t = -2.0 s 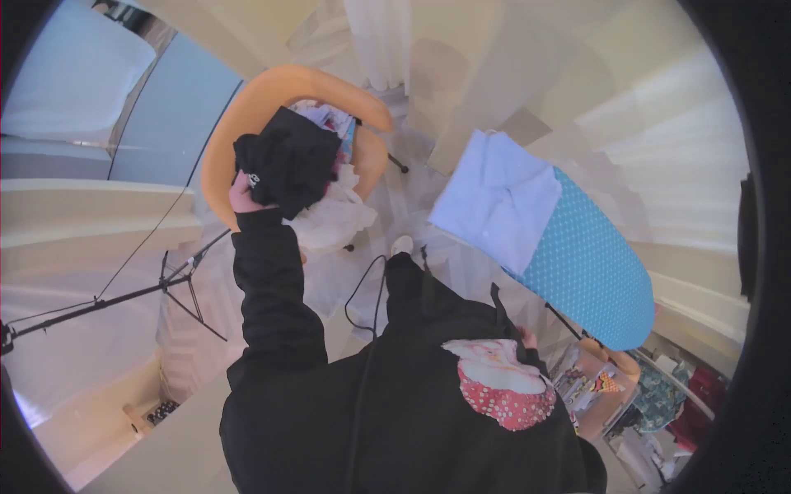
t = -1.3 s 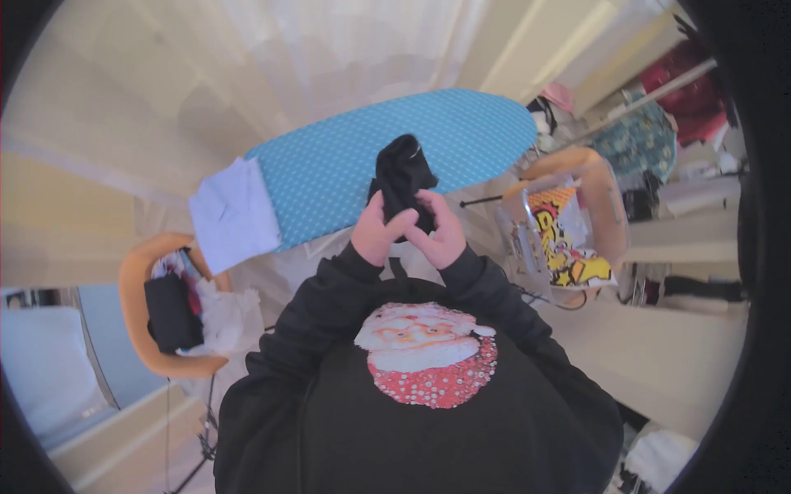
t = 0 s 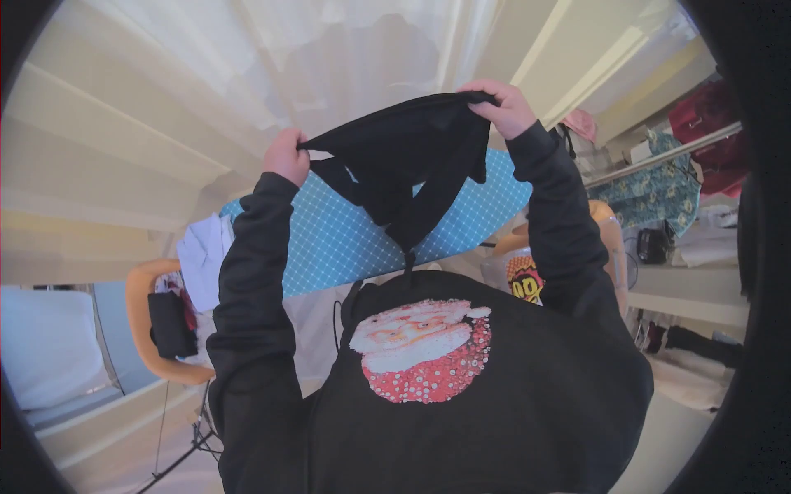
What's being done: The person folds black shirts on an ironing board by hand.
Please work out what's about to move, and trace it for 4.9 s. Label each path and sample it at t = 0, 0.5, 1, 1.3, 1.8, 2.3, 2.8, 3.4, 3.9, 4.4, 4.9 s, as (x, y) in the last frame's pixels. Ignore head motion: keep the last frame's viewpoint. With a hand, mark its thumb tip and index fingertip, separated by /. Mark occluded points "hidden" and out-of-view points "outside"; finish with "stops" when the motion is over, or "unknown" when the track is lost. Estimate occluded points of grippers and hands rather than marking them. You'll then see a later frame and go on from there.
black long-sleeve shirt with white print: (402, 151) (425, 111) (382, 201) (377, 200) (376, 199) (412, 231) (460, 161) (383, 198) (385, 196) (391, 210) (387, 209)
left hand: (298, 150)/(305, 147) (245, 133)/(252, 119) (287, 282)/(290, 271) (321, 279)/(312, 262) (300, 270)/(300, 265) (308, 273)/(308, 272) (427, 252)/(427, 266) (350, 287)/(357, 292) (309, 281)/(315, 282) (339, 328)/(337, 333) (330, 344)/(325, 352)
right hand: (472, 100)/(459, 92) (528, 71)/(517, 69) (479, 243)/(468, 243) (459, 247)/(452, 238) (464, 231)/(452, 220) (549, 190)/(548, 190) (430, 24)/(429, 23) (450, 206)/(465, 205) (451, 206)/(464, 206) (454, 246)/(463, 241) (452, 231)/(462, 228)

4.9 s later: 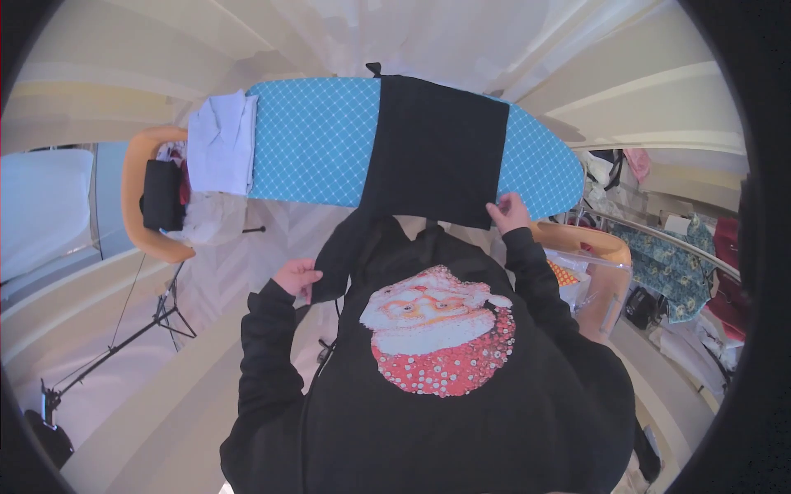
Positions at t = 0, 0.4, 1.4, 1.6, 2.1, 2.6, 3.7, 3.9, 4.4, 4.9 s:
black long-sleeve shirt with white print: (436, 152) (436, 156) (417, 159) (402, 161) (412, 156) (415, 151) (416, 156) (416, 155) (411, 151) (410, 149)
left hand: (322, 271)/(314, 279) (325, 237)/(328, 246) (343, 182)/(342, 178) (344, 192)/(337, 187) (353, 184)/(354, 190) (363, 191)/(360, 198) (350, 181)/(342, 188) (343, 186)/(341, 194) (340, 204)/(338, 213) (391, 204)/(384, 177)
right hand: (490, 204)/(500, 205) (389, 255)/(385, 239) (398, 100)/(397, 108) (386, 85)/(392, 99) (434, 96)/(439, 86) (450, 89)/(443, 61) (428, 53)/(433, 58) (432, 50)/(444, 44) (415, 41)/(424, 39) (420, 39)/(436, 35)

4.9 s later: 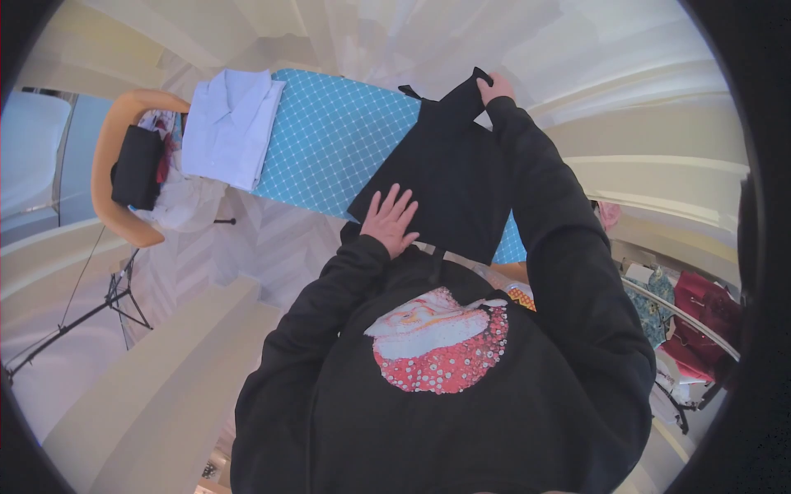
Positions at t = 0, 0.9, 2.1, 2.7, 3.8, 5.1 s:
black long-sleeve shirt with white print: (442, 179) (455, 182) (458, 185) (458, 185) (458, 185) (464, 181)
left hand: (417, 230)/(413, 202) (400, 251)/(395, 247) (380, 231)/(380, 232) (384, 233)/(387, 236) (380, 221)/(379, 226) (414, 213)/(410, 188)
right hand: (475, 75)/(487, 74) (527, 150)/(529, 152) (526, 158)/(532, 159) (527, 159)/(529, 159) (526, 161)/(527, 158) (521, 121)/(524, 121)

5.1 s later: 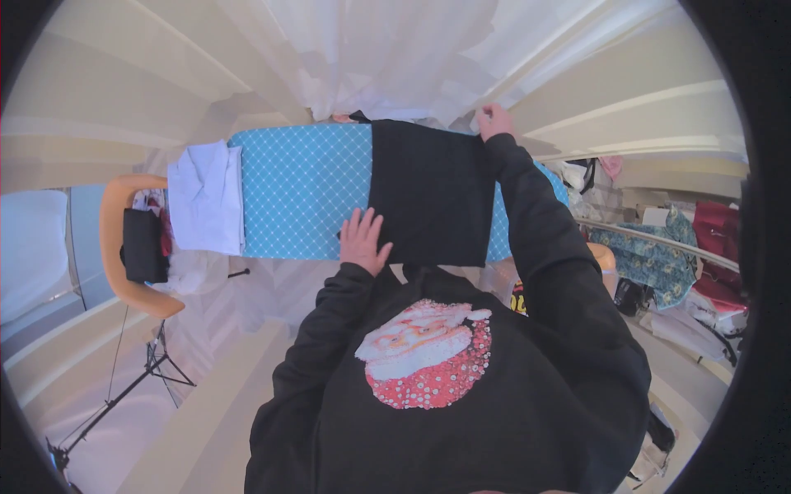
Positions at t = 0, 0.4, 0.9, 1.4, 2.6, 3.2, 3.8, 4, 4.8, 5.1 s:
black long-sleeve shirt with white print: (430, 194) (410, 201) (400, 196) (416, 192) (443, 198) (444, 202) (488, 201) (482, 198) (428, 195) (427, 191)
left hand: (388, 240)/(378, 217) (385, 243)/(381, 218) (329, 114)/(340, 123) (377, 70)/(383, 70) (409, 152)/(417, 156) (405, 162)/(422, 167) (388, 199)/(399, 233) (420, 225)/(429, 229) (363, 138)/(365, 128) (365, 131)/(362, 124)
right hand: (476, 111)/(480, 109) (342, 110)/(353, 105) (366, 146)/(360, 129) (401, 132)/(402, 126) (525, 261)/(529, 253) (514, 278)/(515, 272) (564, 261)/(564, 253) (564, 239)/(569, 222) (488, 280)/(495, 260) (489, 268)/(490, 264)

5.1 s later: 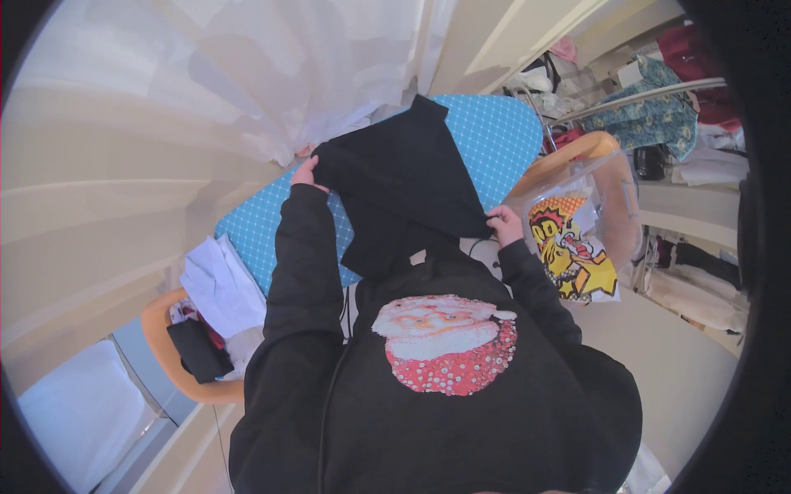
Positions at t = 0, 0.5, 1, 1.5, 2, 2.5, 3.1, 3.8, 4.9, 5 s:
black long-sleeve shirt with white print: (397, 183) (402, 182) (401, 181) (401, 185) (404, 187) (405, 199) (399, 186) (392, 183) stops
left hand: (317, 162)/(314, 156) (310, 167)/(311, 151) (300, 160)/(297, 155) (380, 278)/(377, 261) (370, 268)/(374, 258) (359, 283)/(368, 273) (329, 186)/(328, 180) (318, 184)/(317, 180) (367, 214)/(344, 195) (354, 221)/(327, 212)
right hand: (490, 220)/(488, 216) (487, 211)/(488, 207) (486, 207)/(493, 212) (481, 214)/(485, 218) (481, 212)/(485, 195) (493, 226)/(486, 210) (465, 145)/(461, 148) (444, 135)/(448, 132) (436, 145)/(435, 116) (441, 140)/(443, 111)

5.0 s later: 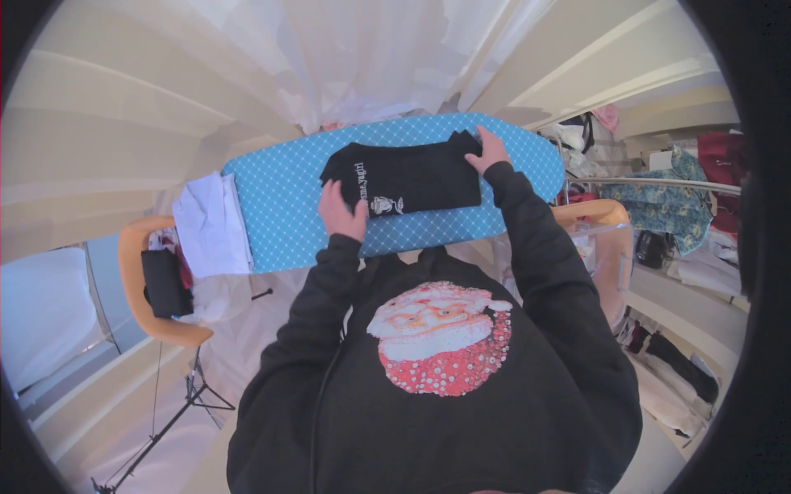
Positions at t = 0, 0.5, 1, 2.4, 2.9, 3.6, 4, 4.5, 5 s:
black long-sleeve shirt with white print: (405, 177) (408, 177) (412, 175) (405, 177) (399, 151) (397, 153) (402, 187) stops
left hand: (362, 200)/(339, 183) (349, 182)/(341, 189) (356, 168)/(352, 169) (343, 161)/(323, 158) (332, 140)/(329, 132) (331, 166)/(336, 156) (345, 264)/(355, 262) (371, 251)/(364, 240) (367, 253)/(362, 246)
right hand: (468, 152)/(478, 127) (462, 155)/(469, 149) (467, 158)/(471, 156) (458, 149)/(466, 138) (456, 126)/(458, 99) (471, 140)/(469, 135) (487, 240)/(481, 240) (469, 165)/(468, 156) (464, 122)/(467, 121)

